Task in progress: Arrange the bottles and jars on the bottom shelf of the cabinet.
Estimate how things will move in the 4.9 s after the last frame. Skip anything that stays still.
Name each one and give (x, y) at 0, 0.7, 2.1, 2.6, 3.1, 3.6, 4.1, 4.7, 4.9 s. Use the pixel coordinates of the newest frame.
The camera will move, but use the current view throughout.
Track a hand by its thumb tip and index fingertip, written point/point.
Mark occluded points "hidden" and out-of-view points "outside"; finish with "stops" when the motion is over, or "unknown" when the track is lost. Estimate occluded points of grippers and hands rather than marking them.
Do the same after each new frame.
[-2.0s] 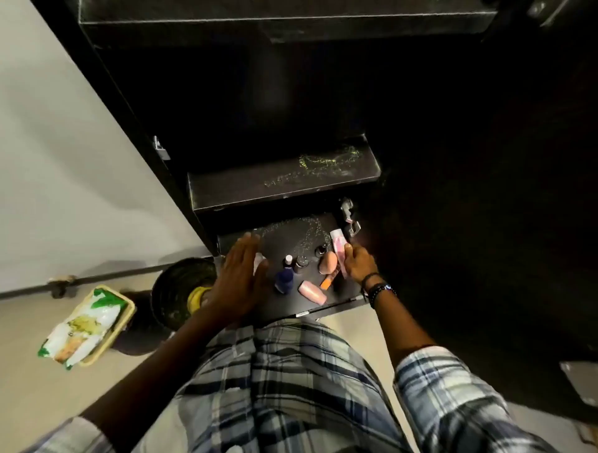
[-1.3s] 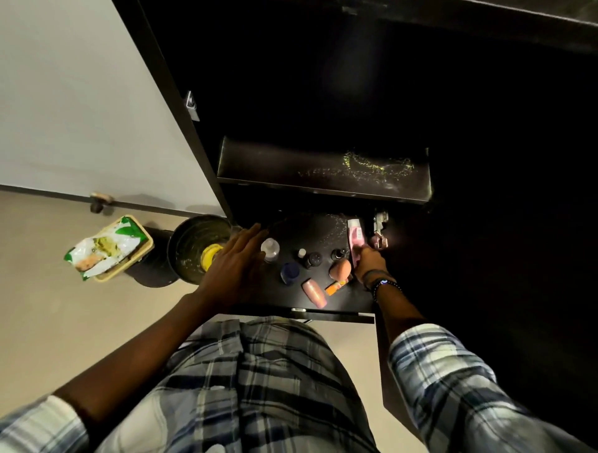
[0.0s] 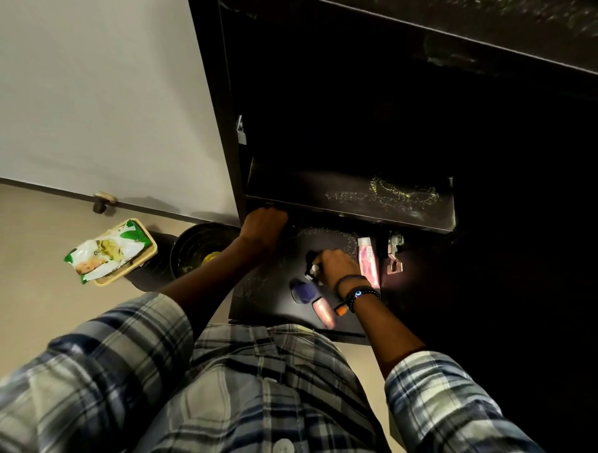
small dark bottle with white cap: (313, 270) (282, 241) stops
dark glass bottle: hidden hidden (293, 266) (279, 259) stops
tall peach bottle: (353, 291) (353, 291) (353, 291) (353, 291) (344, 288) (334, 284) (266, 294) (247, 271) (248, 271)
small pale pink bottle: (324, 312) (324, 312) (324, 312) (324, 312) (324, 312) (324, 312) (320, 310) (316, 307) (292, 298)
left hand: (278, 230)/(280, 218) (247, 271)/(251, 237) (252, 255)/(257, 243) (261, 250)/(263, 234) (262, 253)/(266, 230) (249, 270)/(247, 233) (271, 302)/(272, 283) (249, 280)/(246, 264) (246, 282)/(245, 263)
right hand: (320, 274)/(313, 266) (285, 240)/(287, 247) (303, 268)/(296, 258) (286, 266)/(282, 261) (340, 281)/(346, 265) (335, 293)/(336, 275) (276, 299)/(271, 278) (317, 318)/(320, 306) (290, 300)/(291, 299)

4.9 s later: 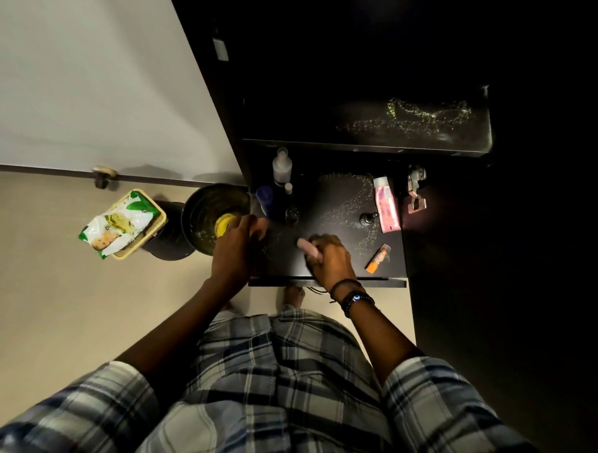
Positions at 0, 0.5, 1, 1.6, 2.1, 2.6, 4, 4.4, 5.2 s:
pink tube with white cap: (387, 205) (387, 205) (387, 205) (387, 205) (387, 205) (387, 205) (363, 196) (362, 196) (304, 203)
small pale pink bottle: (309, 249) (281, 242) stops
slim tube with orange cap: (377, 259) (377, 259) (357, 257) (335, 254) (300, 247) (253, 258) (264, 251) stops
small black-capped nail polish bottle: (368, 219) (368, 219) (368, 219) (368, 219) (371, 215) (322, 230) (297, 236) stops
left hand: (259, 238)/(255, 219) (256, 249)/(252, 219) (266, 247)/(259, 218) (308, 265)/(313, 242) (297, 262)/(297, 239) (261, 264)/(260, 250) (267, 257)/(264, 235) (264, 265)/(259, 243) (249, 270)/(241, 249)
right hand: (307, 252)/(308, 251) (280, 242)/(283, 238) (347, 244)/(361, 238) (322, 261)/(322, 254) (360, 225)/(368, 208) (319, 236)/(317, 228) (361, 209)/(378, 199) (363, 196)/(378, 201) (307, 206)/(315, 207)

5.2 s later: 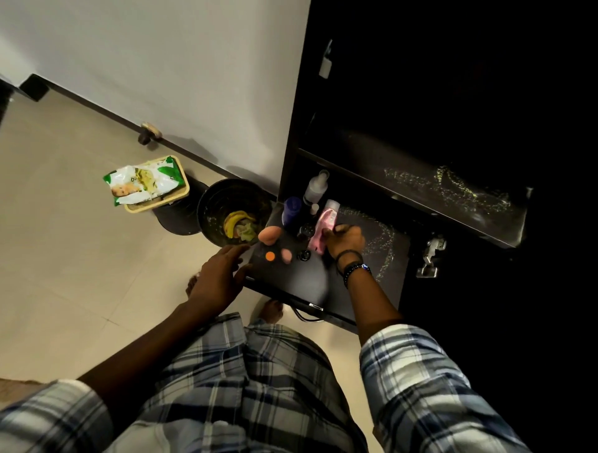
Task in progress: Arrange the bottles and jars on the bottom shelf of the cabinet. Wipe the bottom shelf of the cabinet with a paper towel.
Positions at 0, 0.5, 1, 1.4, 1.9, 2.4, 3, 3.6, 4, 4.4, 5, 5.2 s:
pale yellow wipe: hidden hidden hidden hidden (146, 180) (112, 163) (231, 217) (356, 283) (378, 269) (380, 245) (397, 255) (412, 236)
left hand: (250, 267)/(250, 245) (214, 234)/(199, 206) (112, 196)/(111, 191) (114, 198)/(114, 193) (116, 207)/(116, 205) (94, 170)/(103, 171) (216, 222)/(226, 213) (364, 238)/(375, 224) (437, 214)/(473, 202) (431, 210)/(467, 207) (429, 212)/(461, 208) (427, 209)/(458, 207)
right hand: (324, 231)/(331, 234) (239, 209)/(249, 207) (151, 198)/(158, 185) (139, 198)/(145, 189) (137, 193)/(149, 189) (119, 179)/(117, 173) (238, 235)/(239, 213) (356, 298)/(364, 272) (375, 278)/(383, 262) (347, 257)/(363, 251) (376, 252)/(390, 251) (386, 229)/(408, 225)

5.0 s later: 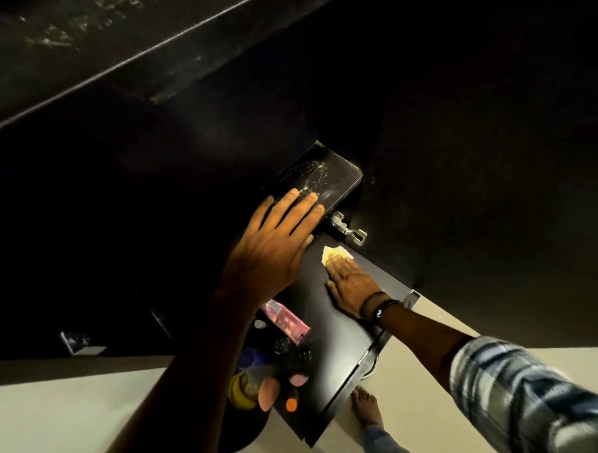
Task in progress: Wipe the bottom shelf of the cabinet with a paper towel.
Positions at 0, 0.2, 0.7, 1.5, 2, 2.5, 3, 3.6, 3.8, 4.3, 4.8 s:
pale yellow wipe: (335, 256) (322, 233) (366, 284) (371, 269) (347, 306) (308, 255) (319, 229) (372, 270) (329, 300) (342, 294) (360, 310)
right hand: (326, 276)/(329, 258) (307, 255)/(311, 232) (358, 308)/(356, 295) (349, 294)/(361, 264) (346, 335)/(343, 319) (293, 279)/(290, 259) (301, 248)/(307, 241) (359, 293)/(359, 270) (328, 329)/(320, 304) (333, 322)/(330, 299) (361, 347)/(353, 323)

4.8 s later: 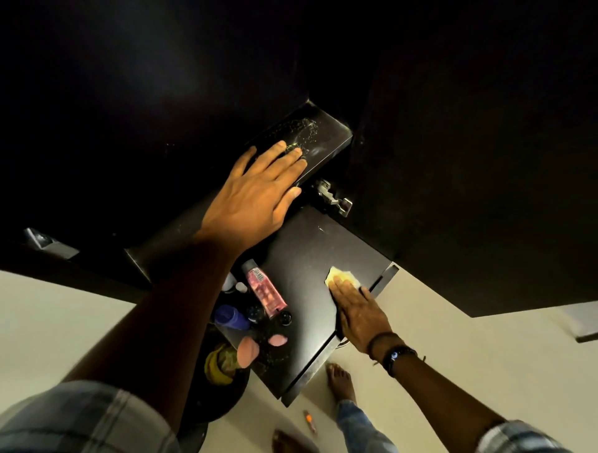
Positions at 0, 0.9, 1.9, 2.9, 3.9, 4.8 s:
pale yellow wipe: (342, 279) (311, 218) (321, 275) (327, 268) (232, 179) hidden
left hand: (295, 187)/(300, 156) (294, 186)/(299, 157) (295, 185)/(295, 153) (299, 186)/(290, 148) (236, 276)/(227, 237) outside
right hand: (341, 314)/(334, 292) (302, 239)/(301, 216) (320, 300)/(311, 285) (331, 284)/(322, 268) (261, 202)/(235, 184) (292, 446)/(303, 427)

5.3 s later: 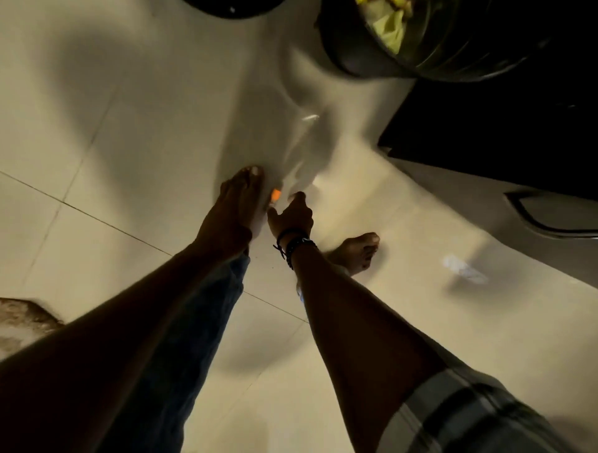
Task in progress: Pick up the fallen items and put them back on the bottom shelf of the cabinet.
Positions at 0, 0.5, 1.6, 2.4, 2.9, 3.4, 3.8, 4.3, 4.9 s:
slim tube with orange cap: (275, 197) (290, 193) hidden hidden hidden hidden hidden hidden hidden

